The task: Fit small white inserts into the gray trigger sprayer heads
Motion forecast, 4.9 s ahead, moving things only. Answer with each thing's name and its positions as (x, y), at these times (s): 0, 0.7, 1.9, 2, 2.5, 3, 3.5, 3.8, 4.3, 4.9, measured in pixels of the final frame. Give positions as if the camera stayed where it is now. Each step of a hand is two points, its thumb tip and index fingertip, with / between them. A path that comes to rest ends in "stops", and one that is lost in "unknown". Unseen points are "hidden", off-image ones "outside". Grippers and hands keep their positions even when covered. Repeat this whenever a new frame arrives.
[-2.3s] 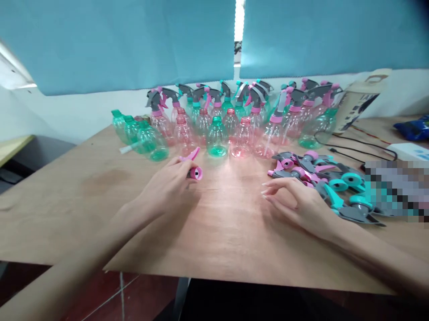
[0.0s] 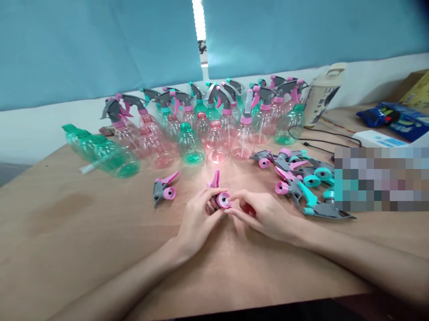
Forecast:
gray and pink trigger sprayer head: (219, 194) (219, 199) (219, 200) (220, 201) (222, 203) (225, 205) (226, 202) (227, 201) (224, 203) (221, 203)
small white ring insert: (223, 200) (223, 202) (223, 204) (223, 204) (225, 207) (229, 211) (229, 209) stops
left hand: (227, 207)/(228, 194) (226, 210)/(228, 196) (224, 211)/(228, 196) (225, 212)/(229, 197) (229, 214)/(231, 198) (228, 215)/(233, 205) (234, 219)/(239, 205) (234, 218)/(241, 207) (228, 212)/(234, 200) (227, 209)/(230, 198)
right hand: (230, 211)/(227, 202) (227, 222)/(223, 199) (223, 225)/(221, 198) (223, 222)/(222, 198) (225, 225)/(223, 202) (227, 226)/(224, 205) (226, 221)/(234, 221) (228, 218)/(239, 226) (234, 210)/(239, 218) (230, 209)/(234, 204)

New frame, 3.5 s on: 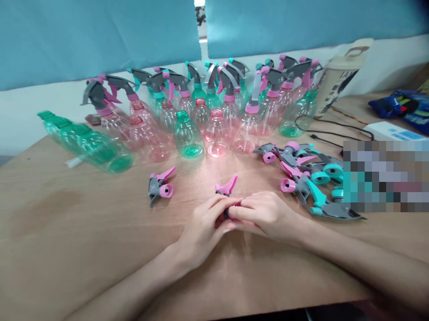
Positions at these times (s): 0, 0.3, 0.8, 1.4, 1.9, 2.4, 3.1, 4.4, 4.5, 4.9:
gray and pink trigger sprayer head: (228, 201) (229, 200) (225, 201) (222, 202) (224, 201) (224, 201) (219, 197) (215, 191) (215, 191) (222, 198)
small white ring insert: (231, 209) (231, 208) (231, 207) (231, 207) (232, 205) (233, 201) (235, 196) (238, 198) (239, 198) (240, 194)
left hand: (237, 220)/(243, 205) (237, 219)/(245, 207) (230, 213)/(237, 200) (230, 210)/(233, 198) (231, 209)/(232, 198) (229, 207)/(234, 200) (226, 205)/(228, 195) (221, 200)/(222, 188) (222, 200)/(222, 188) (232, 210)/(232, 197)
right hand: (228, 224)/(237, 221) (231, 221)/(242, 227) (238, 211)/(242, 218) (233, 211)/(238, 205) (230, 212)/(242, 206) (236, 214)/(242, 210) (241, 198)/(244, 204) (236, 203)/(240, 196) (237, 201)/(241, 197) (240, 194)/(235, 195)

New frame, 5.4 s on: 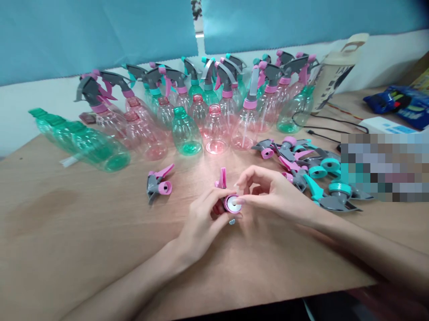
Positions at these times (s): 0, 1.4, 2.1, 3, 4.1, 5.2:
gray and pink trigger sprayer head: (229, 201) (225, 201) (226, 200) (225, 198) (190, 170) (190, 183)
small white ring insert: (233, 204) (225, 204) (227, 202) (227, 200) (193, 172) hidden
left hand: (235, 212)/(238, 199) (233, 211)/(233, 204) (234, 210)/(236, 198) (232, 207)/(233, 198) (202, 182)/(192, 164) (190, 178)/(193, 172)
right hand: (236, 199)/(241, 192) (233, 204)/(215, 187) (239, 199)/(225, 191) (239, 197)/(233, 197) (231, 178)/(230, 169) (243, 224)/(237, 203)

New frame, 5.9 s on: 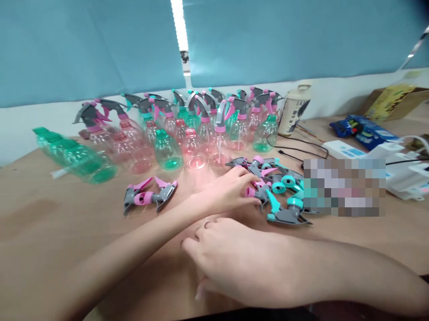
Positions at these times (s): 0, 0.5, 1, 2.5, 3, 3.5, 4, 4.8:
gray and pink trigger sprayer head: (257, 191) (243, 192) (184, 187) (205, 190) (200, 189) (197, 189) stops
small white ring insert: hidden hidden (189, 186) (208, 193) (204, 192) stops
left hand: (259, 203)/(261, 185) (231, 198)/(236, 192) (190, 193)/(197, 180) (206, 200)/(209, 188) (206, 199)/(206, 188) (206, 198)/(205, 188) (206, 200)/(206, 188) (206, 197)/(207, 184)
right hand: (197, 290)/(198, 262) (207, 265)/(206, 243) (214, 216)/(220, 199) (210, 210)/(220, 199) (210, 206)/(216, 196) unknown

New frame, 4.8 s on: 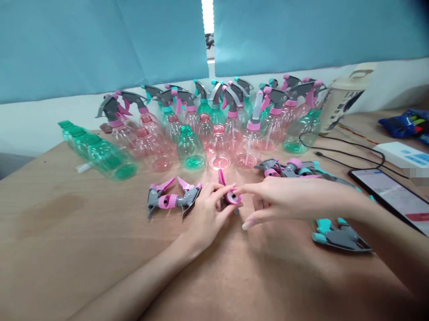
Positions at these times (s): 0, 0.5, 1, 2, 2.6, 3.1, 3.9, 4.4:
right hand: (244, 226)/(239, 208) (252, 226)/(243, 205) (257, 238)/(248, 214) (252, 229)/(237, 206) (250, 209)/(240, 205) (245, 211)/(248, 209) (245, 203)/(236, 204) (240, 197)/(236, 200)

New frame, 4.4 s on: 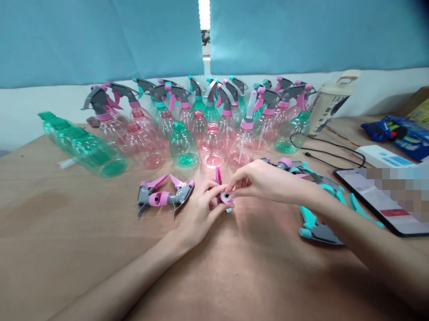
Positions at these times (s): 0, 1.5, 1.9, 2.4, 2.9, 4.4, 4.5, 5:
small white ring insert: (227, 196) (226, 186) (232, 183) (228, 193) stops
right hand: (232, 194)/(228, 197) (230, 184)/(230, 185) (232, 188)/(221, 178) (224, 192)/(222, 194) (221, 199)/(229, 188) (237, 189)/(235, 196) (237, 190)/(235, 196) (236, 194)/(233, 196)

